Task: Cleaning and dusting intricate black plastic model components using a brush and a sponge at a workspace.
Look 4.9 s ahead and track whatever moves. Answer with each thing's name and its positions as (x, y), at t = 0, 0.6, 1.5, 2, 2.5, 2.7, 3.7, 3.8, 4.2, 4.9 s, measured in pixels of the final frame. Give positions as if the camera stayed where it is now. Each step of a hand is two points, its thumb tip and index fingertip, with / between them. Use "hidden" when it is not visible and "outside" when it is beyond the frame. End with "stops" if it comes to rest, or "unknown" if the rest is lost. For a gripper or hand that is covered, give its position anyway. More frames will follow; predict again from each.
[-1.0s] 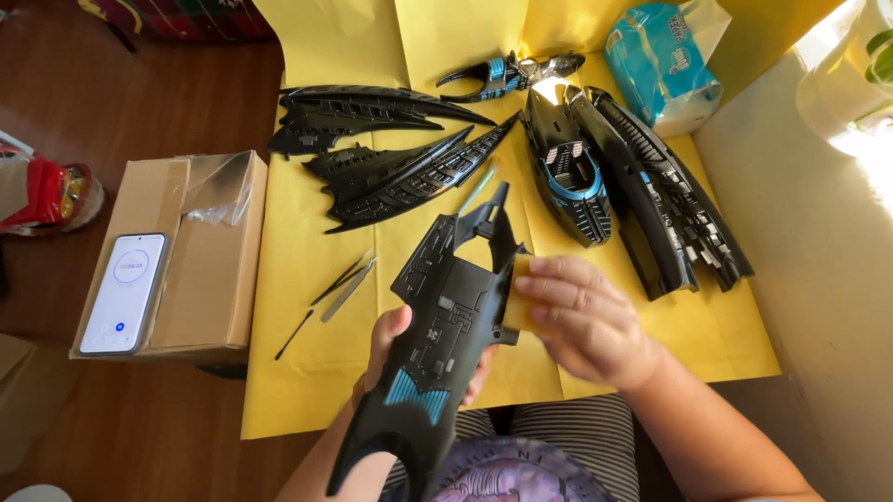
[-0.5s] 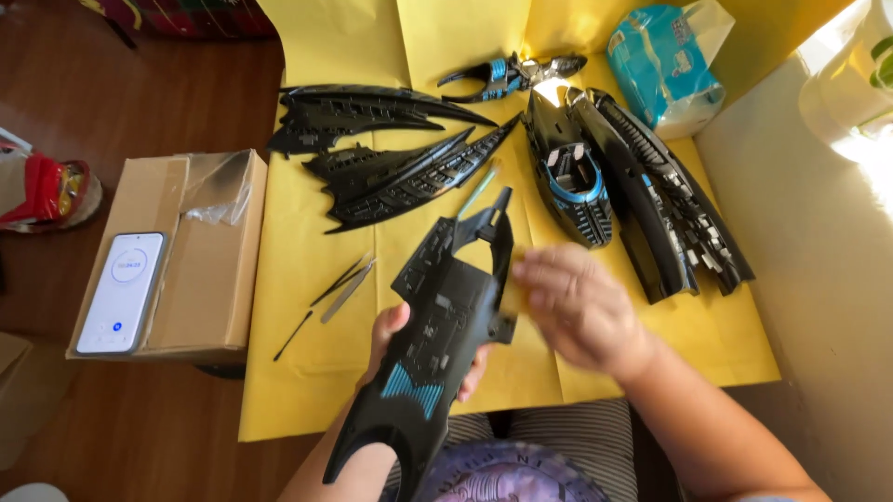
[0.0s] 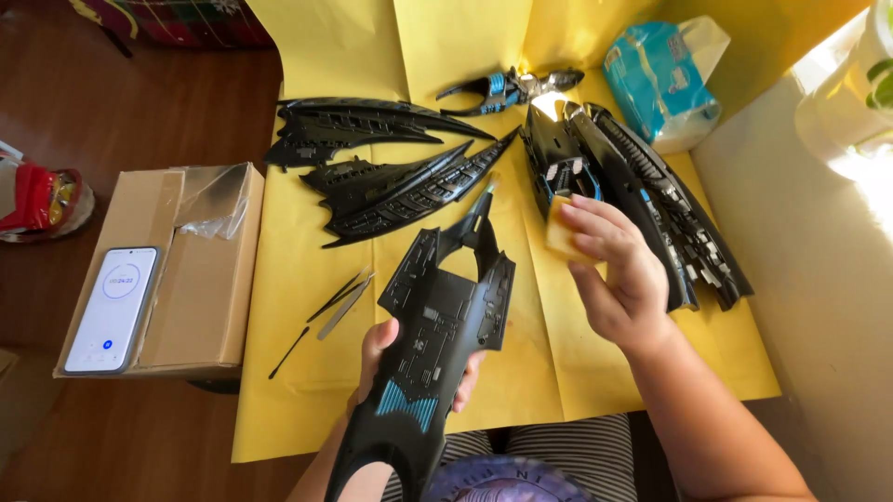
black plastic model body shell: (430, 342) (430, 351) (453, 309) (498, 250) (473, 261) (462, 262) (434, 270) (428, 274) (397, 282) (350, 267)
yellow sponge: (567, 230) (507, 313) (601, 313) (534, 312) (513, 304) (507, 300) (512, 307) (513, 308) (515, 311) (494, 324)
left hand: (391, 312)/(476, 340) (396, 336)/(476, 353) (462, 406)/(465, 352) (490, 319)/(447, 256) (469, 340)/(399, 238) (437, 338)/(378, 251) (432, 314)/(431, 273) (438, 328)/(437, 280) (364, 360)/(420, 307) (398, 319)/(374, 259)
right hand: (569, 259)/(570, 249) (549, 309)/(540, 314) (616, 304)/(611, 293) (519, 328)/(519, 283) (510, 281)/(519, 276) (503, 276)/(508, 270) (465, 292)/(479, 248) (477, 287)/(488, 245) (511, 318)/(512, 295) (473, 339)/(482, 299)

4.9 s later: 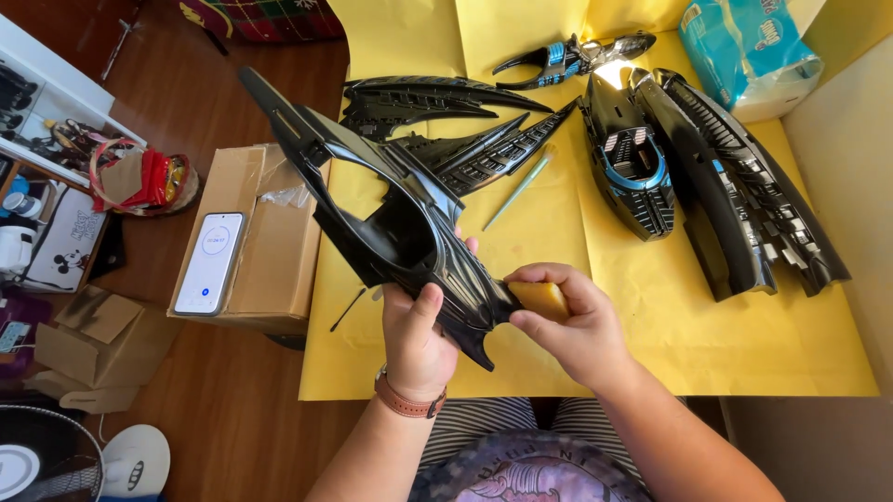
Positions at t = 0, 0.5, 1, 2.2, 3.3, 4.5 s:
black plastic model body shell: (398, 234) (398, 251) (275, 351) (272, 318) (407, 282) (492, 255)
yellow sponge: (539, 300) (526, 297) (489, 274) (345, 223) stops
silver tweezers: (395, 277) (395, 277) (395, 277) (395, 234) (581, 278) (656, 185)
left hand: (439, 283)/(421, 229) (400, 279)/(391, 231) (254, 393)/(295, 314) (264, 369)/(326, 298) (409, 320)/(417, 239) (488, 179)/(518, 168)
right hand: (515, 312)/(526, 274) (516, 312)/(515, 276) (493, 276)/(480, 248) (427, 233)/(418, 232) (582, 249)/(588, 242) (659, 174)/(622, 191)

